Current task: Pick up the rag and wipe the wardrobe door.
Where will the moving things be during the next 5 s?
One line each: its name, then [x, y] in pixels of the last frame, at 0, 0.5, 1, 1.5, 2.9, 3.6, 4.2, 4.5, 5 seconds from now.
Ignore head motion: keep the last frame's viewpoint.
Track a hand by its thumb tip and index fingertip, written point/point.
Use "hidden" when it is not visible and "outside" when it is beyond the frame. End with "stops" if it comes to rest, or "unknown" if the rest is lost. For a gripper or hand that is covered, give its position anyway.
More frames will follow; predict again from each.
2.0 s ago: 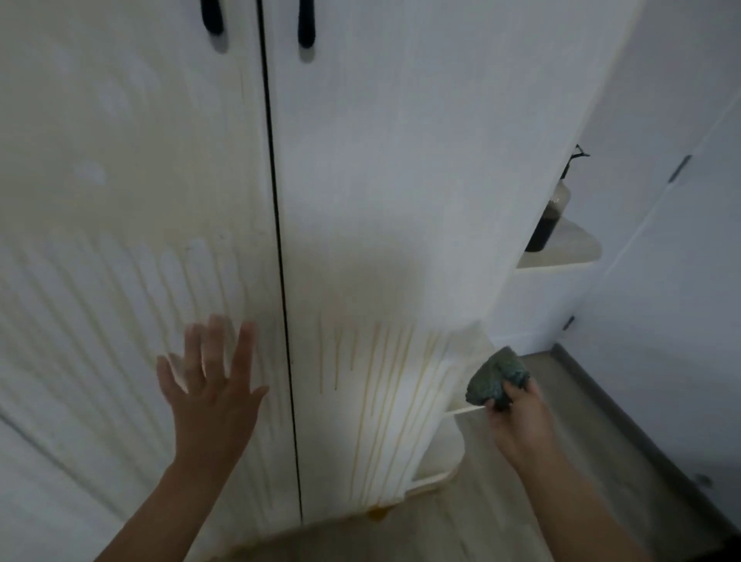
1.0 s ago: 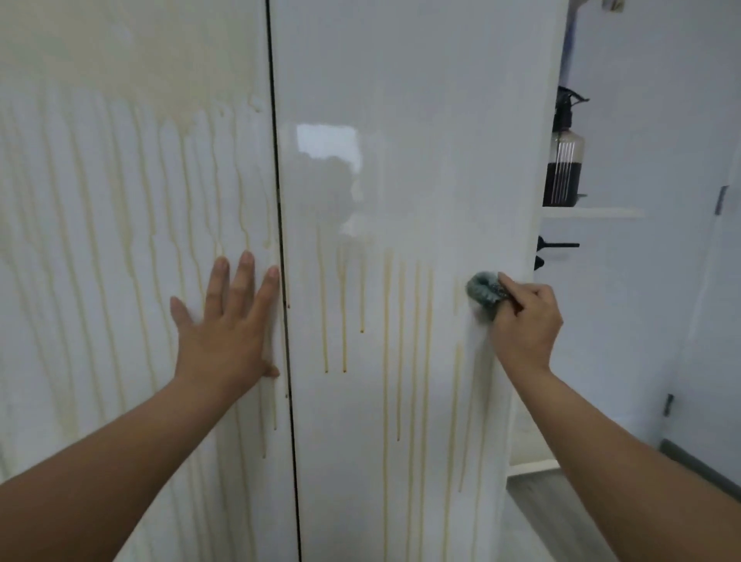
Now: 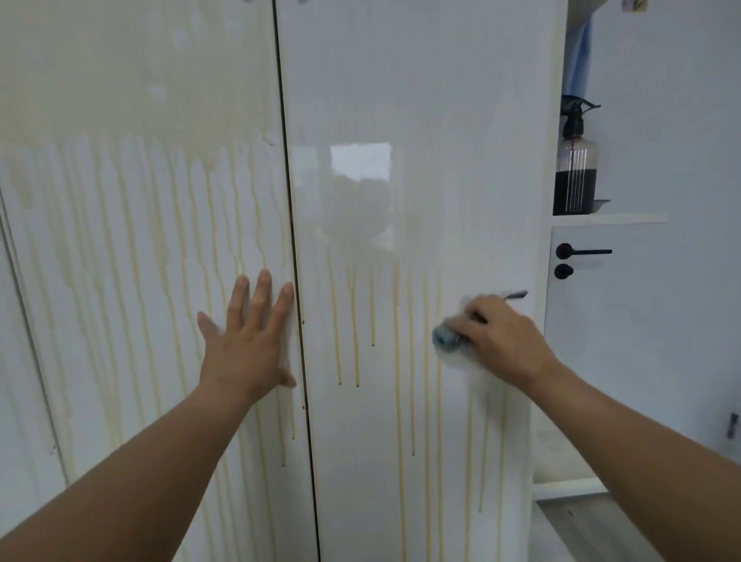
grey-green rag: [449, 337] [451, 347] [422, 296] [414, 325] [418, 359] [389, 262] [372, 307] [414, 274] [396, 332]
right hand: [466, 343]/[454, 322] [469, 352]/[457, 341] [442, 295]/[428, 287] [425, 328]/[419, 315] [437, 356]/[427, 348] [399, 263]/[393, 259] [386, 300]/[378, 295] [436, 285]/[421, 265] [427, 335]/[409, 320]

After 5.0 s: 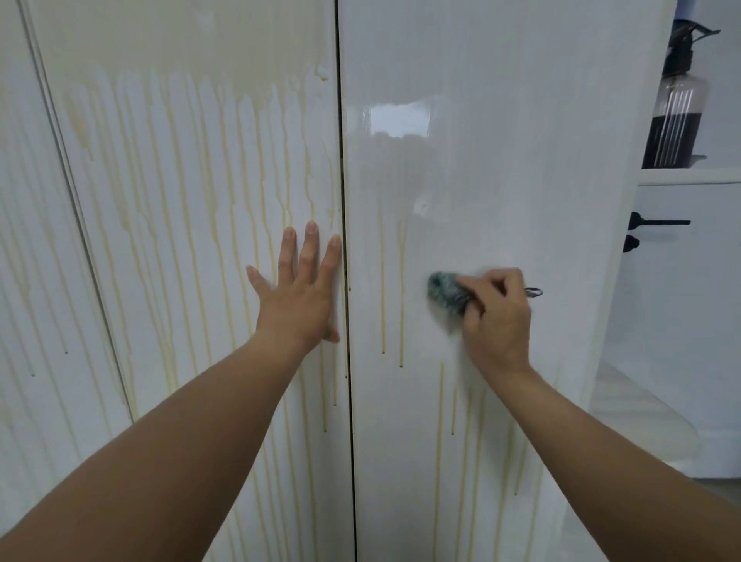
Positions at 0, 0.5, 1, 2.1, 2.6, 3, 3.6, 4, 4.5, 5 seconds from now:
grey-green rag: [447, 292] [428, 322] [381, 262] [351, 250] [352, 299] [362, 247] [381, 291] [365, 338] [371, 365] [427, 427]
left hand: [340, 338]/[323, 232] [342, 338]/[324, 235] [344, 337]/[323, 234] [344, 335]/[322, 234] [344, 335]/[324, 233] [344, 337]/[324, 233] [343, 337]/[325, 233] [343, 337]/[327, 233] [340, 344]/[326, 239] [331, 418]/[327, 330]
right hand: [481, 297]/[462, 280] [457, 323]/[440, 309] [391, 255]/[395, 252] [359, 242]/[367, 243] [357, 294]/[363, 292] [377, 237]/[375, 235] [396, 293]/[395, 286] [381, 331]/[379, 324] [387, 356]/[385, 354] [433, 418]/[437, 414]

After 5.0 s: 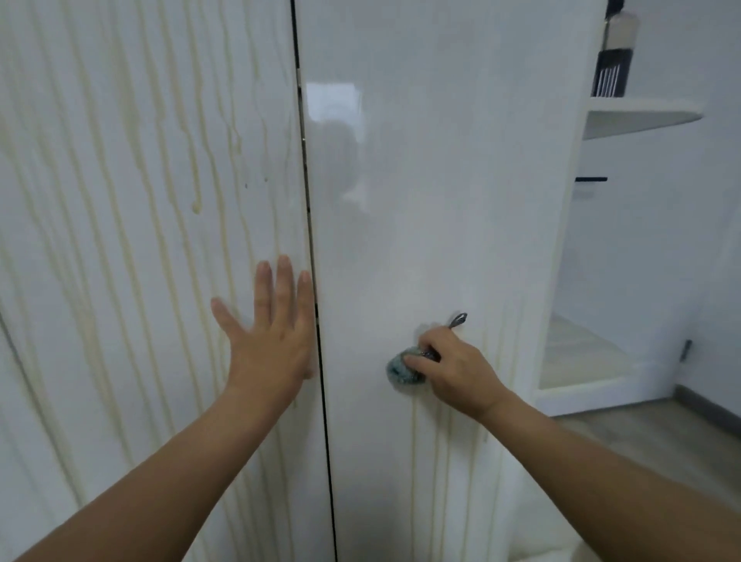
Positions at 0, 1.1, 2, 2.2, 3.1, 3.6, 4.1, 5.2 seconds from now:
grey-green rag: [405, 369] [476, 332] [517, 303] [540, 232] [506, 351] [532, 365] [502, 355] [409, 322]
left hand: [299, 377]/[289, 278] [309, 368]/[293, 275] [307, 381]/[295, 280] [308, 369]/[294, 280] [325, 460]/[299, 373] [290, 472]/[274, 418] [298, 474]/[262, 428] [301, 478]/[258, 428]
right hand: [410, 360]/[415, 353] [496, 334]/[489, 330] [545, 311]/[532, 293] [568, 243]/[552, 224] [517, 372]/[514, 354] [534, 374]/[544, 354] [506, 366]/[515, 342] [427, 339]/[415, 312]

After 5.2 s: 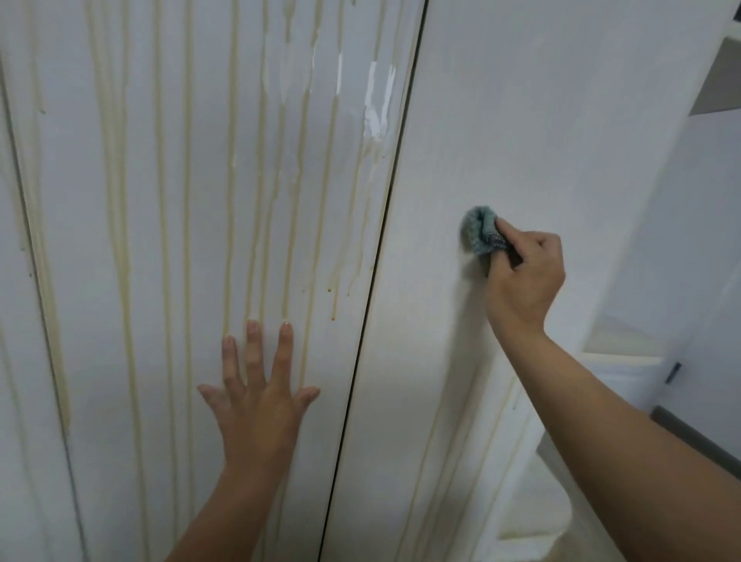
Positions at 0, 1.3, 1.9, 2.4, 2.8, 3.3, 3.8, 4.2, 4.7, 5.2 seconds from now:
grey-green rag: [484, 232] [359, 408] [422, 380] [430, 405] [475, 358] [473, 381] [525, 333] [515, 361] [539, 363] [536, 396]
left hand: [315, 398]/[282, 328] [323, 454]/[285, 362] [319, 455]/[284, 360] [318, 460]/[286, 362] [318, 461]/[284, 363] [316, 460]/[283, 366] stops
right hand: [502, 254]/[495, 221] [369, 408]/[365, 396] [446, 371]/[431, 364] [459, 397]/[440, 389] [493, 369]/[483, 360] [496, 386]/[485, 377] [545, 356]/[534, 334] [543, 378]/[528, 362] [564, 381]/[550, 364] [553, 407]/[543, 395]

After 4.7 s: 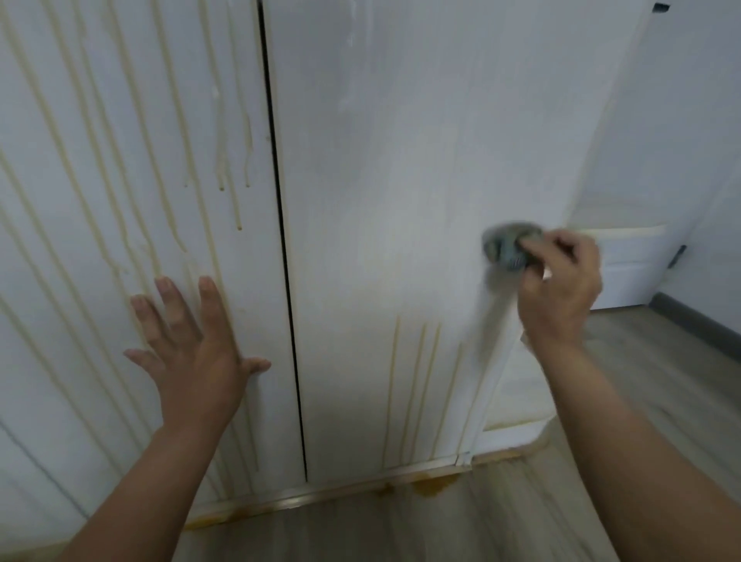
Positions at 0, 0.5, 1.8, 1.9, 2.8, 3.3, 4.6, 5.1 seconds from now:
grey-green rag: [511, 246] [511, 286] [410, 322] [406, 330] [341, 305] [315, 365] [368, 396] [366, 416]
left hand: [269, 379]/[209, 283] [268, 377]/[209, 284] [271, 373]/[208, 281] [272, 373]/[210, 281] [272, 372]/[201, 282] [271, 369]/[201, 283] [303, 371]/[227, 310] [303, 371]/[227, 309]
right hand: [539, 262]/[523, 245] [530, 295]/[518, 284] [414, 346]/[416, 327] [415, 351]/[419, 330] [369, 307]/[358, 294] [323, 355]/[322, 349] [369, 400]/[369, 388] [375, 416]/[368, 413]

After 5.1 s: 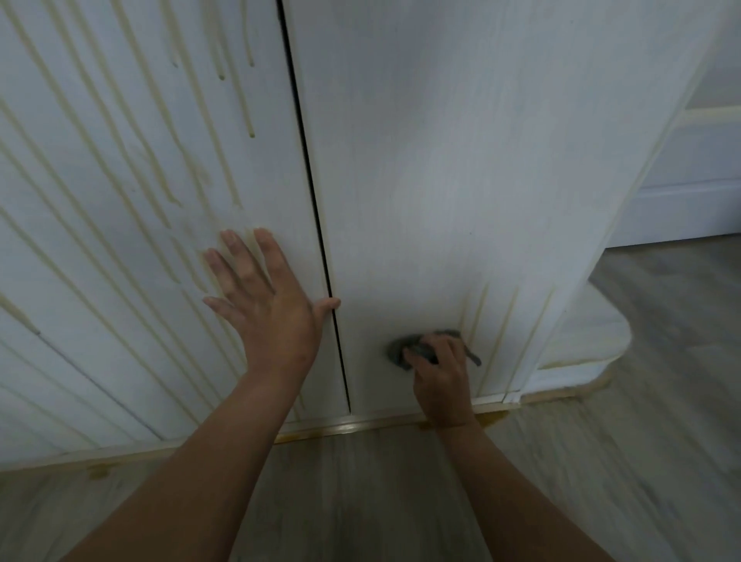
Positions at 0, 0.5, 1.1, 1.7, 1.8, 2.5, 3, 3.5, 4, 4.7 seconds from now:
grey-green rag: [410, 351] [493, 225] [481, 280] [527, 258] [523, 266] [476, 368] [545, 266] [549, 301] [521, 387] [506, 385]
right hand: [419, 352]/[411, 348] [522, 245]/[511, 221] [508, 289]/[493, 283] [550, 277]/[543, 259] [544, 282]/[535, 266] [488, 380]/[482, 367] [565, 279]/[559, 262] [560, 315]/[557, 299] [515, 401]/[520, 388] [493, 393]/[500, 387]

